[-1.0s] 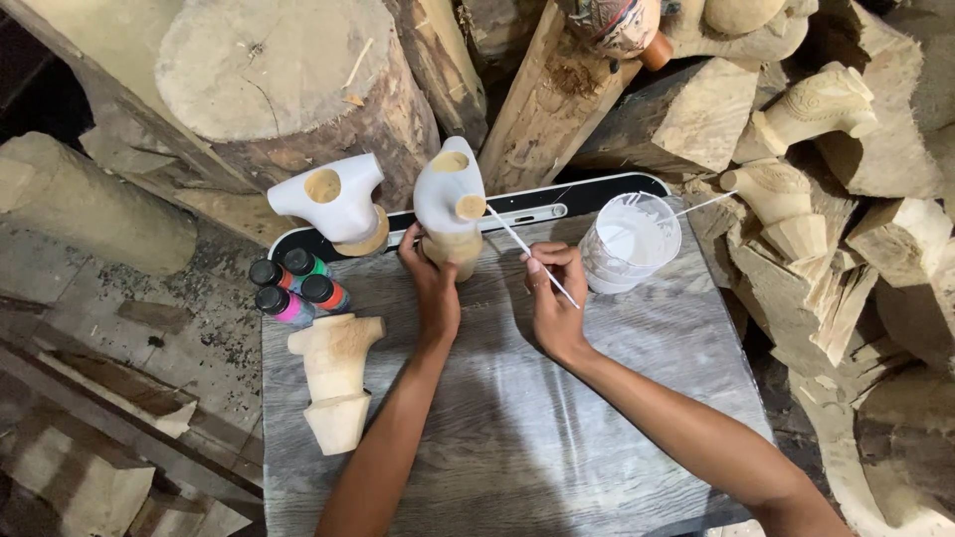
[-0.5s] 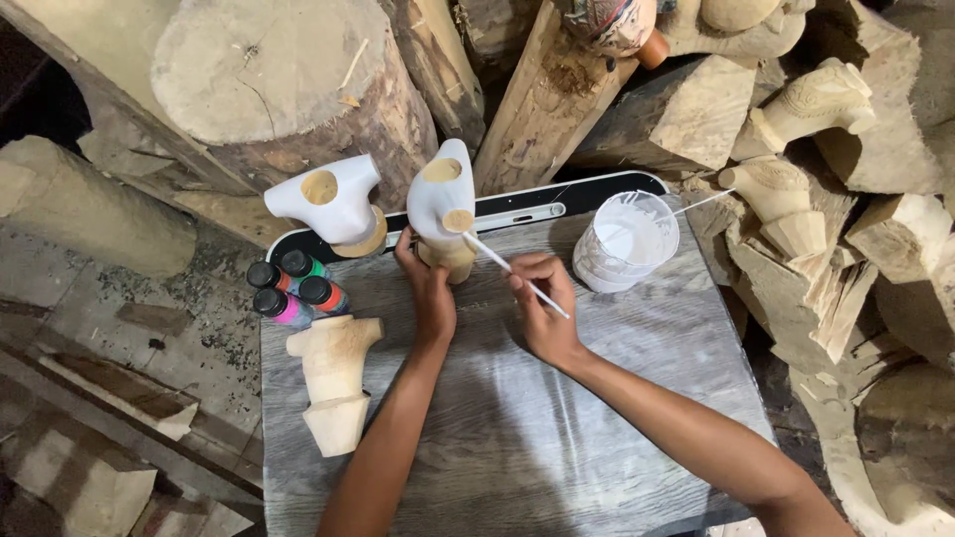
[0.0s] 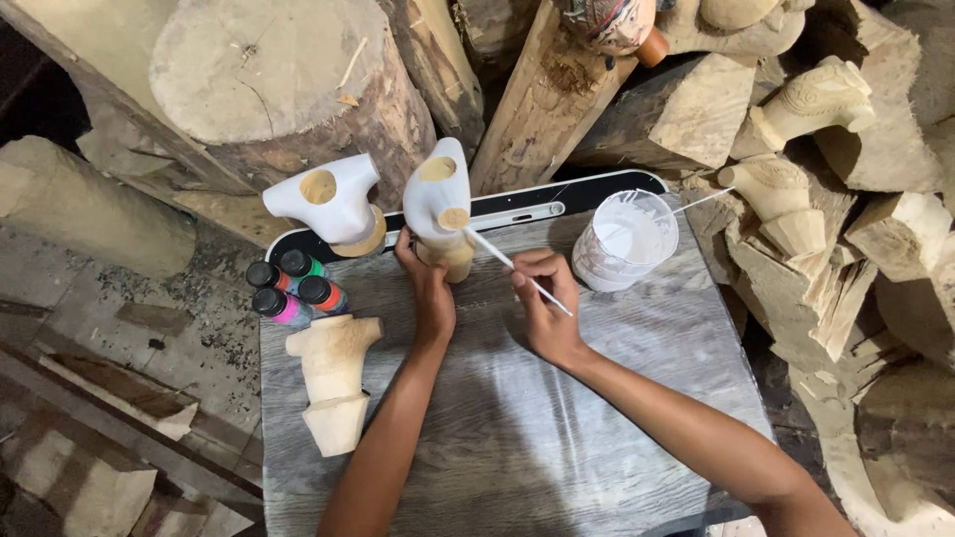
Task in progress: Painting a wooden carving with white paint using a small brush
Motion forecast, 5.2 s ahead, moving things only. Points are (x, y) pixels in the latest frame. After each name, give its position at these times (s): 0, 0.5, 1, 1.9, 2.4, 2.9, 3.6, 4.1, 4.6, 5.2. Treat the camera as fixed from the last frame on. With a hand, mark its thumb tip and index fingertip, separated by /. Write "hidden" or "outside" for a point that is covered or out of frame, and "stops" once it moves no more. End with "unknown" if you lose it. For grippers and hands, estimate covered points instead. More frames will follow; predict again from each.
small white paintbrush: (519, 272) (518, 270) (520, 267) (528, 250) (520, 263) (523, 262) (529, 256) stops
left hand: (447, 259)/(408, 218) (449, 259)/(407, 215) (449, 258)/(408, 217) (477, 254)/(412, 223) (473, 251)/(410, 222) (473, 252)/(408, 222) (482, 250)/(407, 219) stops
right hand: (516, 271)/(524, 273) (515, 268)/(522, 270) (517, 265)/(522, 268) (528, 253)/(533, 254) (517, 259)/(521, 260) (519, 260)/(522, 262) (524, 255)/(529, 257) (530, 251)/(533, 252) (527, 251)/(532, 252) (522, 255)/(526, 256)

